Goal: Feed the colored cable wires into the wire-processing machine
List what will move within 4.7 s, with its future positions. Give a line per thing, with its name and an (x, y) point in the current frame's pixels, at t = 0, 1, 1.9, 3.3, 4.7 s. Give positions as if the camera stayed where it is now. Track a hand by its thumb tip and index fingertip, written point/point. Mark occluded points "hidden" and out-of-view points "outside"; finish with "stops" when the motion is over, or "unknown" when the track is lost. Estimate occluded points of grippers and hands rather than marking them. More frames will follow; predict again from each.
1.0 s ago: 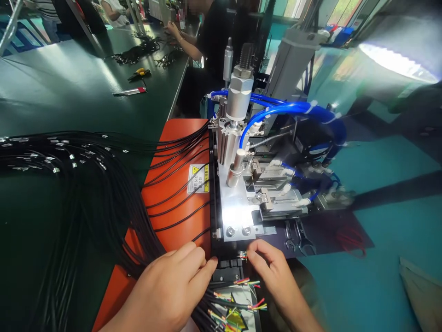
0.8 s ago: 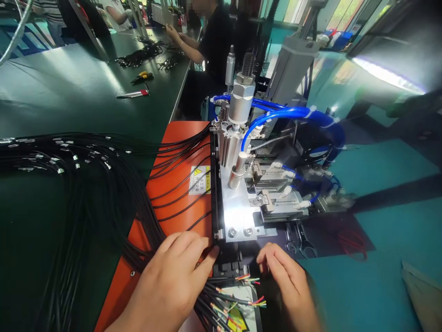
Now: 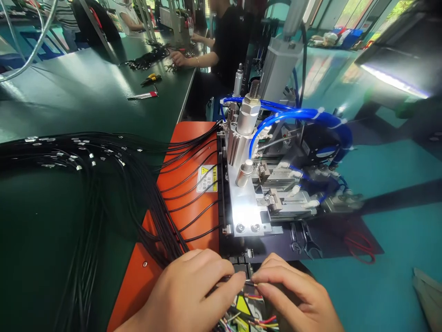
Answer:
bundle of black cables with colored wire ends: (148, 198) (144, 201) (136, 195) (141, 196) (151, 195)
black cable with colored wires: (247, 282) (245, 288) (240, 274) (238, 274) (241, 252)
left hand: (234, 299)/(247, 283) (233, 311)/(238, 297) (250, 276)/(248, 289) (239, 285)/(235, 298) (225, 257)/(244, 254)
right hand: (258, 283)/(252, 291) (260, 287)/(252, 292) (248, 283)/(244, 293) (253, 271)/(247, 289) (260, 253)/(254, 262)

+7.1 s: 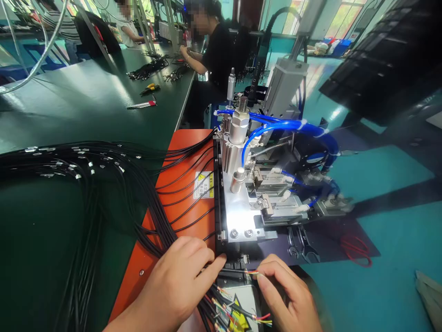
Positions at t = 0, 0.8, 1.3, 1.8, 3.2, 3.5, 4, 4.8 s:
black cable with colored wires: (236, 271) (237, 269) (237, 269) (238, 263) (237, 274) (239, 264) (237, 262) (241, 259)
left hand: (215, 270)/(226, 260) (216, 270)/(235, 275) (216, 272)/(230, 285) (223, 277)/(242, 270) (227, 284)/(231, 291) (226, 269)/(230, 276) (227, 267)/(240, 262) (223, 263)/(241, 263)
right hand: (257, 275)/(255, 293) (247, 276)/(245, 283) (246, 273)/(241, 281) (242, 291)/(234, 286) (253, 272)/(246, 285) (259, 262)/(252, 269) (256, 260)/(250, 268) (254, 258)/(251, 269)

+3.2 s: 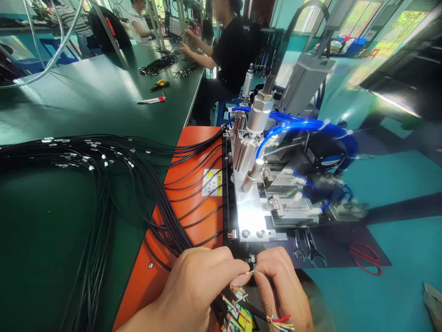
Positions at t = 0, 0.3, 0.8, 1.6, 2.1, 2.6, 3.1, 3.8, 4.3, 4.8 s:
bundle of black cables with colored wire ends: (153, 196) (157, 195) (160, 197) (158, 198) (159, 196) (159, 196) (158, 194) (154, 195) (142, 203) (145, 197)
black cable with colored wires: (247, 273) (248, 263) (245, 260) (249, 258) (243, 258) (240, 259) (241, 258) hidden hidden hidden
black cable with colored wires: hidden hidden hidden hidden hidden hidden hidden (225, 287) (238, 293) (250, 299)
left hand: (237, 283)/(241, 290) (237, 267)/(239, 274) (236, 265)/(249, 261) (230, 260)/(249, 262) (226, 261)/(238, 258) (223, 263)/(227, 262) (224, 259)/(226, 260) (225, 271)/(236, 260) (227, 317)/(244, 306) (247, 312)/(244, 318)
right hand: (262, 272)/(255, 284) (267, 262)/(260, 269) (264, 260)/(258, 268) (262, 258)/(258, 269) (258, 255)/(262, 269) (255, 257)/(260, 269) (270, 251)/(268, 270) (239, 288)/(234, 294) unknown

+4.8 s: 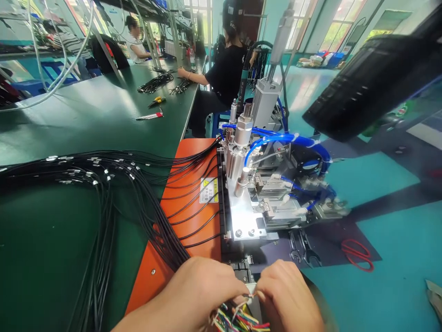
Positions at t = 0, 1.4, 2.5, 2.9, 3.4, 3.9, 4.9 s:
bundle of black cables with colored wire ends: (151, 207) (151, 207) (152, 210) (151, 209) (152, 208) (158, 205) (160, 205)
black cable with colored wires: (247, 293) (241, 271) (243, 278) (242, 275) (244, 276) (244, 260) (246, 255)
left hand: (245, 304)/(242, 311) (241, 282)/(245, 283) (234, 292)/(243, 304) (232, 289)/(243, 298) (234, 287)/(245, 296) (222, 261)/(239, 269) (238, 260)/(250, 259)
right hand: (261, 288)/(260, 305) (248, 281)/(242, 289) (253, 277)/(245, 290) (255, 284)/(240, 282) (255, 281)/(256, 301) (264, 261)/(259, 267) (259, 258)/(257, 270)

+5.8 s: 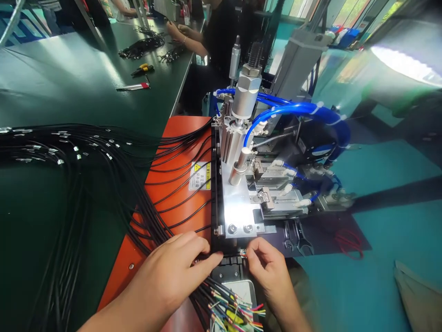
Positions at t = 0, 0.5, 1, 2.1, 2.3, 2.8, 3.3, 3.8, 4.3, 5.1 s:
bundle of black cables with colored wire ends: (135, 194) (134, 193) (132, 195) (122, 196) (124, 196) (126, 197) (125, 195) (124, 198) (126, 193) (138, 194)
black cable with colored wires: (231, 255) (229, 256) (192, 221) hidden hidden hidden hidden hidden hidden hidden
black cable with colored wires: hidden hidden (229, 295) (224, 282) (226, 283) (225, 276) (224, 284) (224, 284) (233, 263) (235, 254)
left hand: (209, 258)/(219, 257) (211, 253)/(214, 260) (214, 265)/(228, 255) (209, 290)/(231, 282) (213, 292)/(233, 280) (223, 278)/(232, 285) (220, 280)/(214, 294) (220, 280)/(209, 299) (218, 271)/(233, 265) (214, 261)/(240, 253)
right hand: (246, 251)/(249, 264) (244, 248)/(248, 262) (248, 296)/(248, 309) (244, 279)/(234, 286) (246, 278)/(237, 285) (239, 284)/(230, 288) (229, 280)/(228, 291) (237, 272)/(228, 279) (260, 261)/(250, 270) (251, 251)/(247, 263)

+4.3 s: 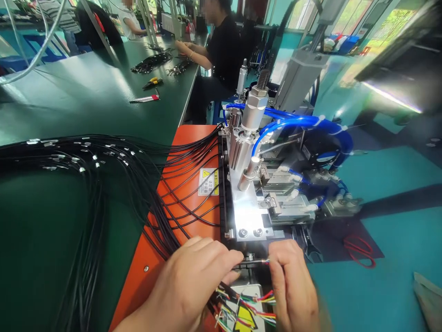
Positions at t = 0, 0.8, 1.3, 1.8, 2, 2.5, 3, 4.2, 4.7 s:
black cable with colored wires: (247, 263) (247, 257) (248, 256) (246, 257) (241, 258) (241, 258) (196, 227) stops
left hand: (231, 272)/(245, 266) (225, 264)/(250, 257) (227, 262)/(251, 257) (232, 263)/(248, 257) (223, 264)/(235, 258) (222, 259)/(223, 264) (220, 258)/(232, 245) (247, 291)/(250, 284) (238, 293)/(243, 295)
right hand: (270, 264)/(261, 272) (260, 255)/(256, 267) (258, 253)/(259, 271) (256, 254)/(261, 269) (256, 254)/(261, 269) (256, 254)/(261, 268) (265, 286)/(261, 296) (256, 289)/(254, 276) (252, 285)/(249, 295)

